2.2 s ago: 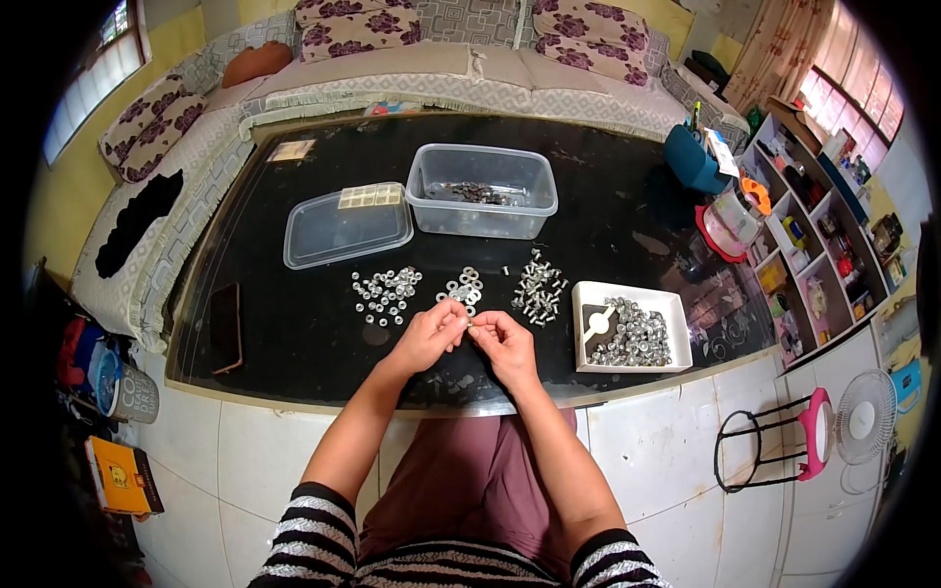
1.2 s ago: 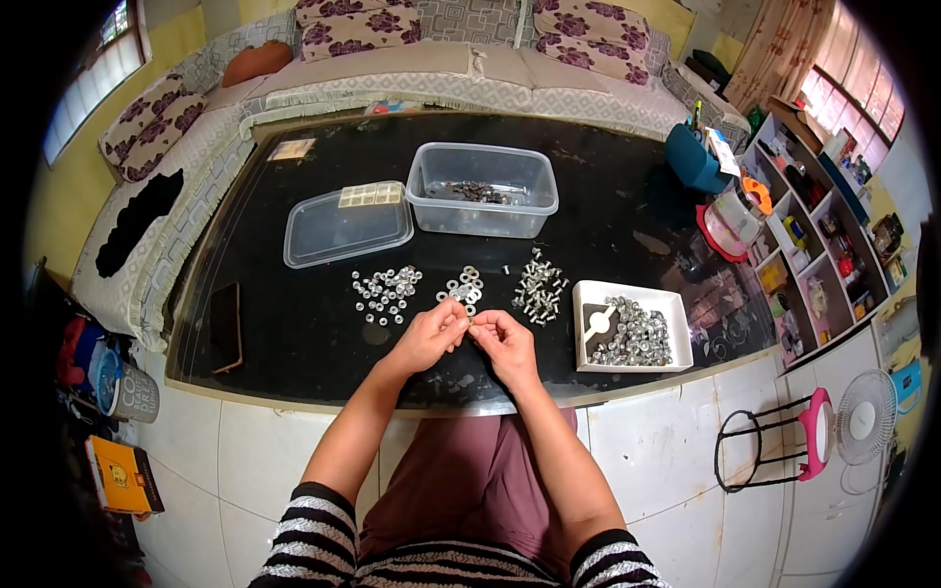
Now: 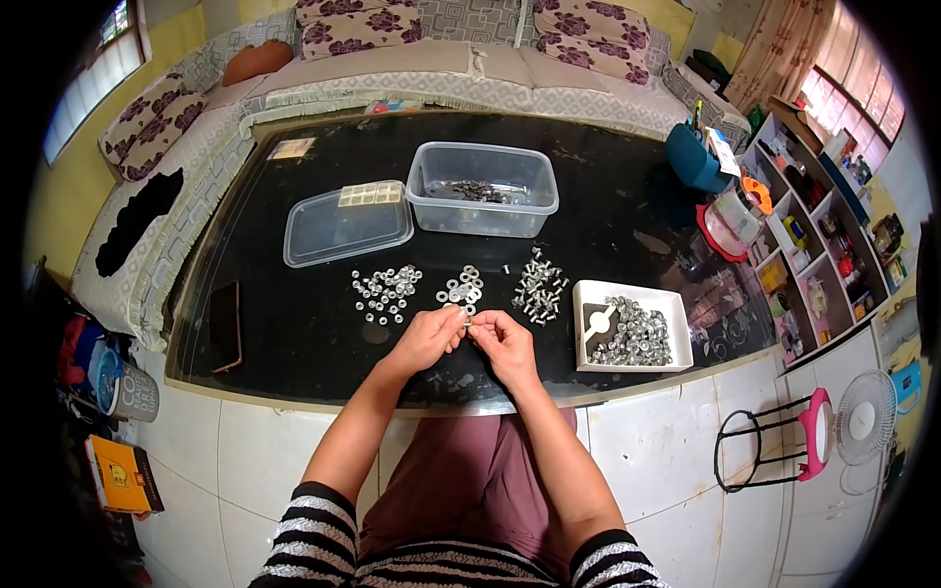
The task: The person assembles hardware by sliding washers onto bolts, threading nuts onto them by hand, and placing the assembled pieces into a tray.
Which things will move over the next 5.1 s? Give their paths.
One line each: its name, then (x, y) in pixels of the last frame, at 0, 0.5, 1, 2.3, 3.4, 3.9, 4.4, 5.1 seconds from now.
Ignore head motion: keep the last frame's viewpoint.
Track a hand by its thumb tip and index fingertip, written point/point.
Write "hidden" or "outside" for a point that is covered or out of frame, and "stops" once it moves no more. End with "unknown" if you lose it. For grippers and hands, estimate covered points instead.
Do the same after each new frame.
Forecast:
small silver hex nut: (465, 325) (465, 325) (466, 324) (468, 323) (467, 323) (466, 323) (468, 322) (351, 298)
left hand: (464, 320)/(461, 325) (464, 319)/(461, 330) (465, 324)/(462, 325) (465, 319)/(461, 326) (465, 319)/(462, 328) (464, 317)/(459, 331) (467, 325)/(462, 324) (350, 300)/(339, 301)

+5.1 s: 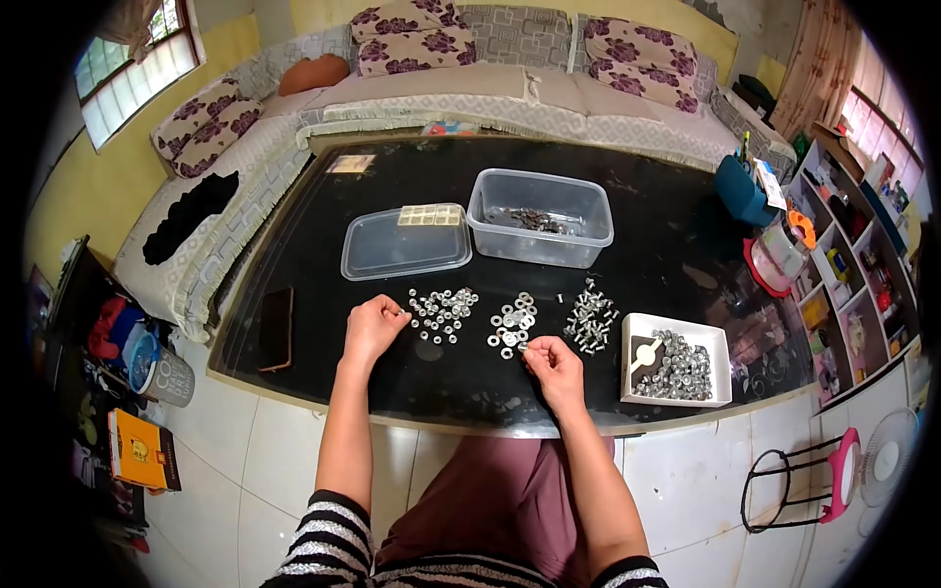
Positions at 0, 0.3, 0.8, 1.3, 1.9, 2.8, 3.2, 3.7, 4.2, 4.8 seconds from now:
short silver bolt: (523, 348) (524, 347) (528, 345) (566, 304) hidden hidden hidden hidden hidden hidden
short silver bolt: hidden hidden hidden hidden hidden (641, 342) (523, 351) stops
small silver hex nut: hidden hidden hidden hidden hidden (637, 341) (519, 351) stops
left hand: (406, 316)/(395, 316) (407, 316)/(396, 315) (503, 332)/(500, 327) (502, 335)/(499, 334) (506, 337)/(501, 336) (507, 341)/(504, 339) (513, 354)/(513, 344) stops
right hand: (526, 351)/(528, 349) (524, 352)/(527, 348) (530, 350)/(533, 346) (571, 304)/(578, 300) (640, 321)/(643, 314) (638, 356)/(640, 345) (524, 357)/(525, 344) (525, 353)/(527, 341) (525, 351)/(525, 348) (525, 351)/(524, 349)

